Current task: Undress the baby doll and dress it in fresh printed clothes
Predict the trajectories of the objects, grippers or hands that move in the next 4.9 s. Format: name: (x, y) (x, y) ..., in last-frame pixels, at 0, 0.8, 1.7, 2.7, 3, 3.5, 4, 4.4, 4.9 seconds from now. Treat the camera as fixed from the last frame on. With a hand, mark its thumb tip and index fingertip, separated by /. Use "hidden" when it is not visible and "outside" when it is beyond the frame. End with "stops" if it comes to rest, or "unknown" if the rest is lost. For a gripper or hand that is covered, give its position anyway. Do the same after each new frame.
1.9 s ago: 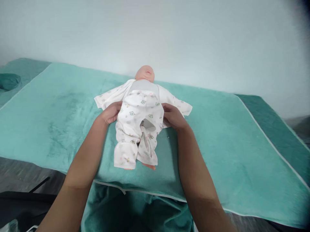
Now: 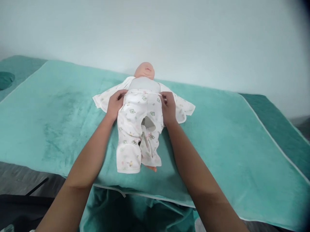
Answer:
white printed baby pants: (139, 126) (141, 123) (141, 121) (142, 122) (141, 124) (142, 129) (146, 135) (145, 135) (143, 132)
left hand: (128, 96)/(130, 92) (132, 84)/(130, 87) (127, 96)/(130, 90) (128, 125)/(130, 118) (120, 124)/(122, 126) (116, 141)/(121, 140) (121, 144)/(120, 150) (120, 142)/(117, 154) (117, 138)/(120, 137)
right hand: (160, 95)/(159, 96) (154, 85)/(156, 89) (160, 98)/(157, 93) unknown

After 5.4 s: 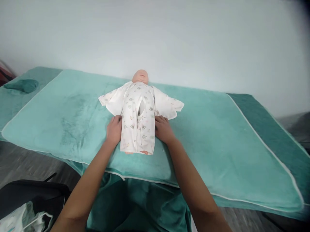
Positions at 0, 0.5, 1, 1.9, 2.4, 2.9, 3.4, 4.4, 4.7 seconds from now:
white printed baby pants: (139, 119) (139, 119) (139, 119) (139, 119) (138, 130) (138, 131) (138, 131) (139, 133) (140, 134)
left hand: (122, 124)/(125, 121) (122, 124)/(124, 122) (110, 110)/(107, 109) stops
right hand: (151, 127)/(149, 125) (157, 125)/(156, 126) (171, 113)/(175, 113) (151, 120)/(150, 119) (147, 155)/(146, 149) (151, 161)/(148, 162) (133, 154)/(133, 154) (144, 154)/(147, 150) (155, 159)/(152, 160)

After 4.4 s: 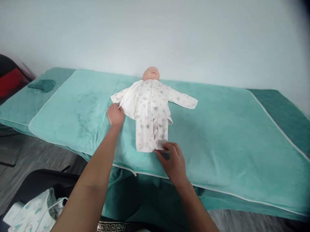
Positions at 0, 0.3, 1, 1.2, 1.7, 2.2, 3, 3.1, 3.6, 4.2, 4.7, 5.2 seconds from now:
left hand: (120, 108)/(119, 106) (120, 107)/(119, 106) (119, 107)/(119, 106) (120, 106)/(119, 107) (135, 102)/(136, 101) (146, 84)/(149, 84) (152, 79)/(153, 78) (151, 79)/(152, 78) (152, 79)/(153, 76) (149, 79)/(149, 76) (148, 82)/(150, 80) (147, 85)/(149, 87)
right hand: (157, 149)/(161, 144) (169, 153)/(167, 155) (169, 107)/(169, 108) (151, 84)/(157, 83) (150, 85)/(155, 87) (158, 80)/(158, 83) (157, 80)/(156, 81) (156, 81)/(155, 81) (153, 84)/(150, 85) (150, 84)/(149, 84) (155, 80)/(154, 82) (151, 86)/(154, 86)

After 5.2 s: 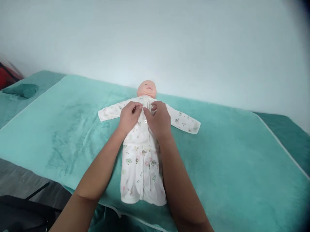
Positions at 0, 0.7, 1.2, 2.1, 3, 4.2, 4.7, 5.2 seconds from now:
left hand: (140, 106)/(143, 107) (144, 101)/(144, 105) (144, 100)/(145, 103) (146, 101)/(146, 95) (143, 99)/(147, 98) (141, 100)/(145, 98) (142, 108)/(143, 109) (143, 106)/(141, 110)
right hand: (145, 107)/(149, 106) (151, 106)/(151, 102) (151, 104)/(147, 99) (151, 104)/(146, 99) (153, 105)/(147, 103) (150, 105)/(150, 107) (145, 112)/(147, 114) (148, 110)/(149, 110)

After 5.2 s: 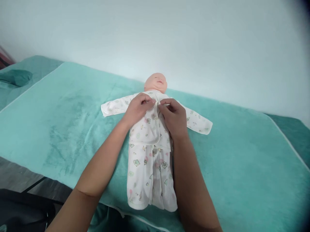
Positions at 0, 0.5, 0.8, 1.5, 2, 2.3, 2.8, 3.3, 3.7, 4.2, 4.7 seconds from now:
left hand: (154, 102)/(152, 106) (156, 102)/(155, 105) (157, 103)/(156, 106) (157, 104)/(158, 106) (152, 106)/(157, 102) (151, 116)/(154, 117) (153, 119)/(153, 121) (159, 119)/(158, 120) (159, 120)/(158, 122) (159, 120)/(158, 120) (160, 120)/(156, 119)
right hand: (161, 107)/(161, 106) (163, 104)/(162, 104) (164, 103)/(161, 105) (159, 108)/(160, 102) (166, 109)/(165, 106) (157, 124)/(160, 120) (155, 124)/(158, 125) (166, 120)/(166, 123) (167, 119)/(168, 123) (163, 119)/(163, 125) (160, 122)/(161, 121)

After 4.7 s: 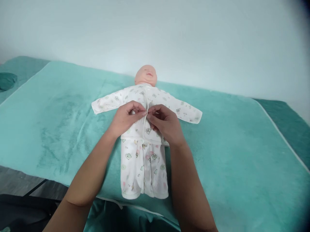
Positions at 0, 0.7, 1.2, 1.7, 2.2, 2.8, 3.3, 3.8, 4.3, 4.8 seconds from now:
left hand: (147, 113)/(144, 112) (145, 115)/(141, 110) (144, 116)/(138, 111) (143, 119)/(137, 116) (143, 117)/(142, 113) (141, 119)/(140, 114) (141, 119)/(140, 116) (140, 117)/(143, 115) (145, 99)/(145, 102) (147, 98)/(145, 99)
right hand: (147, 115)/(149, 114) (145, 119)/(149, 113) (146, 121)/(149, 116) (146, 122)/(149, 117) (145, 121)/(149, 116) (145, 122)/(148, 116) (144, 121)/(148, 116) (144, 120)/(148, 115) (154, 104)/(151, 100) (151, 106)/(149, 100)

